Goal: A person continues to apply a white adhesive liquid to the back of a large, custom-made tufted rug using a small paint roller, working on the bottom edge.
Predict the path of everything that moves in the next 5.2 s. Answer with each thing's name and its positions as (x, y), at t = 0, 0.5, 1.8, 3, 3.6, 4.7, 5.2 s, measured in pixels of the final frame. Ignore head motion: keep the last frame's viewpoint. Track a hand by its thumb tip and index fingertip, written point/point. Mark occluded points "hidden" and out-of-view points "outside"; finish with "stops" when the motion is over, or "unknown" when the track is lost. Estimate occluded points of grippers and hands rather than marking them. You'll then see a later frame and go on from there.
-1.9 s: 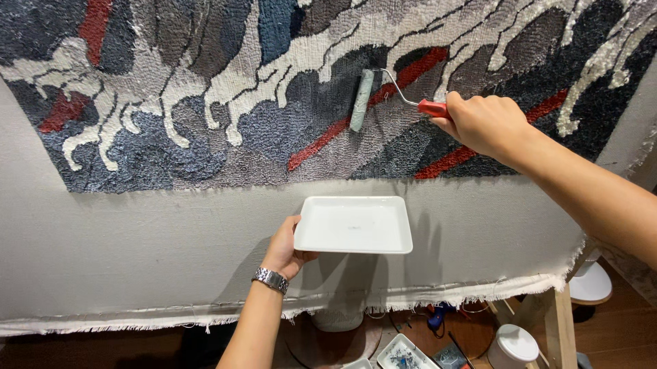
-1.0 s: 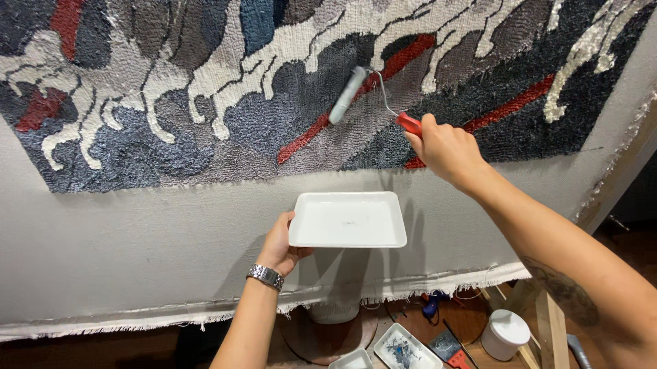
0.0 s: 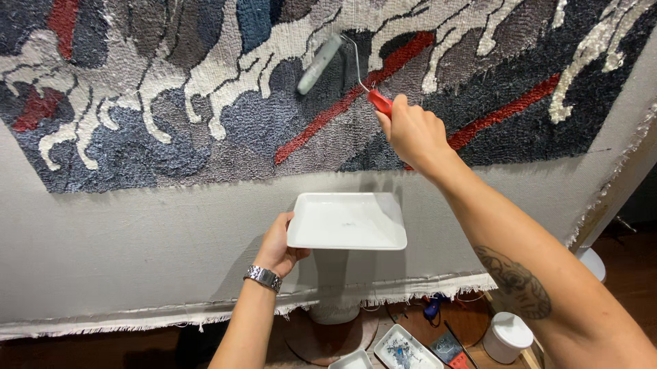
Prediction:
small paint roller with red handle: (358, 76) (409, 114) (387, 69) (436, 156) (442, 157) (417, 142) (394, 146)
white rectangular adhesive tray: (347, 221) (346, 222) (345, 221) (355, 223) (348, 230) (357, 231) (358, 234)
left hand: (295, 214)/(307, 225) (296, 216)/(307, 226) (294, 215)/(304, 225) (305, 214)/(315, 224) (300, 219)/(309, 230) (309, 218)/(318, 230) (310, 220)/(318, 232)
right hand: (378, 115)/(400, 118) (427, 155)/(449, 159) (406, 112)/(428, 116) (453, 194)/(470, 198) (473, 190)/(490, 189) (458, 165)/(478, 153) (433, 169)/(449, 159)

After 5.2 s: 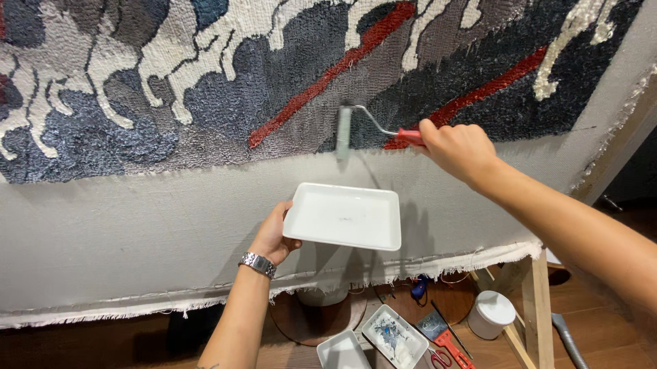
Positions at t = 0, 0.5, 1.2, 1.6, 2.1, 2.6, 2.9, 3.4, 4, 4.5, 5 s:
small paint roller with red handle: (378, 125) (333, 127) (417, 157) (375, 161) (362, 155) (378, 185) (371, 196) (425, 236) (421, 243) (436, 244) (446, 199)
white rectangular adhesive tray: (343, 216) (341, 222) (339, 239) (317, 253) (302, 252) (305, 257) (324, 259) (352, 248) (380, 260) (389, 263) (398, 233)
left hand: (294, 203)/(303, 216) (291, 208)/(300, 220) (291, 216)/(296, 230) (270, 232)/(276, 244) (254, 230)/(261, 248) (257, 232)/(263, 250) (277, 233)/(286, 248) (303, 237)/(310, 240) (328, 238)/(327, 248) (337, 240)/(338, 250) (345, 219)/(350, 224)
right hand: (418, 149)/(433, 138) (373, 152)/(387, 142) (426, 199)/(442, 206) (379, 204)/(382, 218) (363, 196)/(366, 208) (382, 225)/(388, 233) (399, 234)/(403, 230) (469, 241)/(505, 252) (464, 248)/(497, 257) (483, 252)/(511, 261) (494, 231)/(512, 249)

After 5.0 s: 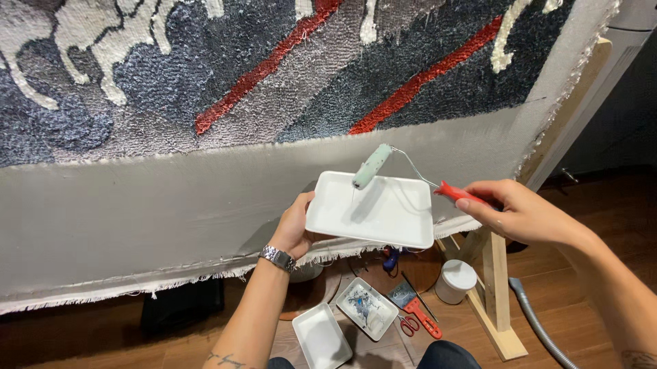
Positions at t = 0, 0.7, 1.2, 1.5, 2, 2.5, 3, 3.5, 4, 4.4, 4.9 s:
small paint roller with red handle: (415, 174) (429, 140) (434, 115) (426, 105) (423, 89) (432, 111) (438, 147) (439, 118) (400, 100) (397, 103) (417, 103)
white rectangular adhesive tray: (370, 209) (378, 201) (369, 204) (367, 207) (370, 207) (376, 197) (366, 208) (368, 212) (371, 214) stops
left hand: (316, 198)/(322, 202) (324, 191)/(334, 193) (315, 193)/(326, 200) (315, 196)/(327, 203) (318, 194)/(330, 202) (323, 191)/(332, 197) (313, 206)/(322, 211) (314, 208)/(323, 214) (317, 209)/(327, 214) (320, 213)/(330, 218) (318, 215)/(328, 221)
right hand: (459, 204)/(475, 221) (470, 173)/(455, 191) (446, 168)/(449, 155) (440, 157)/(441, 146) (437, 140)/(438, 131) (450, 163)/(449, 151) (450, 193)/(453, 185) (468, 159)/(471, 145) (449, 125)/(441, 112) (445, 119)/(443, 109) (463, 127)/(466, 118)

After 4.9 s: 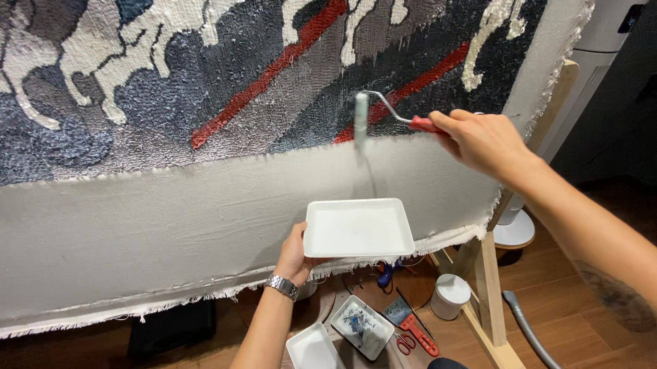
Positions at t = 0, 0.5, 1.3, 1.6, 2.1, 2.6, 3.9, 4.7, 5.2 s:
small paint roller with red handle: (395, 116) (431, 117) (400, 157) (390, 176) (385, 169) (379, 146) (386, 155) (372, 121) (390, 160)
white rectangular adhesive tray: (358, 228) (361, 231) (348, 243) (332, 254) (327, 253) (325, 254) (332, 246) (337, 244) (326, 243)
left hand: (307, 225)/(318, 231) (314, 226)/(322, 230) (300, 230)/(311, 237) (286, 239)/(297, 248) (282, 239)/(288, 248) (280, 238)/(289, 246) (287, 230)/(293, 240) (293, 226)/(304, 235) (282, 228)/(292, 238)
right hand: (438, 137)/(440, 129) (472, 141)/(482, 137) (411, 208)/(406, 189) (398, 224)/(399, 210) (393, 213)/(390, 217) (386, 191)/(382, 183) (400, 197)/(399, 184) (388, 165)/(394, 149) (396, 201)/(404, 188)

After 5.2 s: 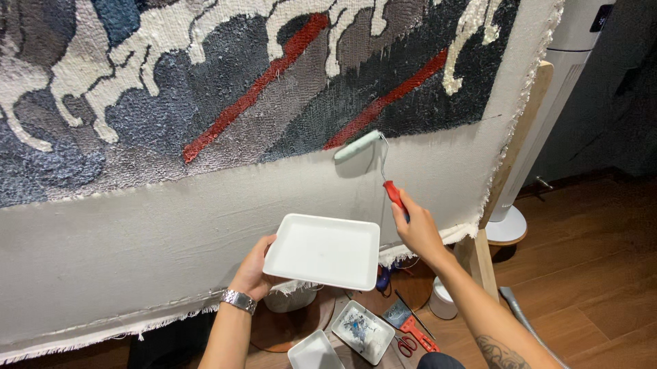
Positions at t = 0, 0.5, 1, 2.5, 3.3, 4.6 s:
small paint roller with red handle: (382, 166) (371, 148) (372, 132) (384, 142) (371, 118) (449, 110)
white rectangular adhesive tray: (323, 251) (311, 255) (313, 248) (318, 244) (326, 247) (381, 234)
left hand: (279, 239)/(290, 248) (267, 241)/(280, 247) (267, 242)/(273, 251) (272, 233)/(284, 242) (279, 233)/(291, 242) (335, 224)/(346, 230)
right hand: (390, 206)/(397, 192) (374, 190)/(378, 177) (373, 175)/(374, 161) (398, 183)/(402, 168) (408, 143)/(405, 126) (494, 132)/(490, 124)

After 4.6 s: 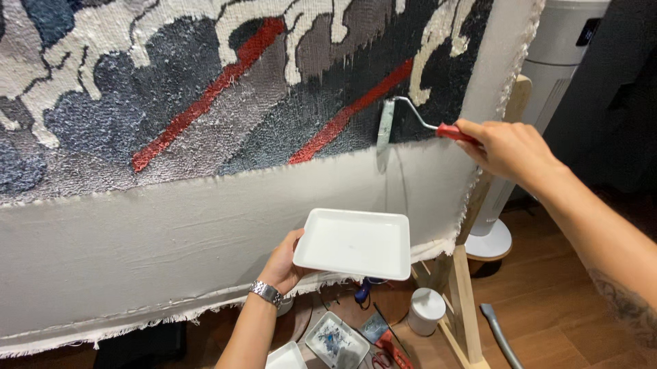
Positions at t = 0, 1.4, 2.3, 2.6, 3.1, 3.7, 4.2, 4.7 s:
small paint roller with red handle: (420, 121) (414, 203) (396, 214) (389, 220) (415, 209) (428, 198) (430, 224) (415, 225)
white rectangular adhesive tray: (353, 244) (363, 227) (369, 244) (376, 245) (379, 242) (388, 217) (396, 228) (400, 262)
left hand: (305, 232)/(318, 238) (313, 229)/(322, 231) (316, 239)/(329, 243) (330, 236)/(339, 237) (327, 235)/(336, 240) (336, 211)/(346, 213) (342, 223)/(354, 226) (349, 235)/(360, 244)
right hand: (464, 145)/(461, 136) (457, 194)/(448, 198) (439, 204)/(428, 208) (429, 215)/(418, 216) (462, 209)/(441, 218) (478, 214)/(453, 205) (466, 234)/(448, 228) (466, 224)/(439, 220)

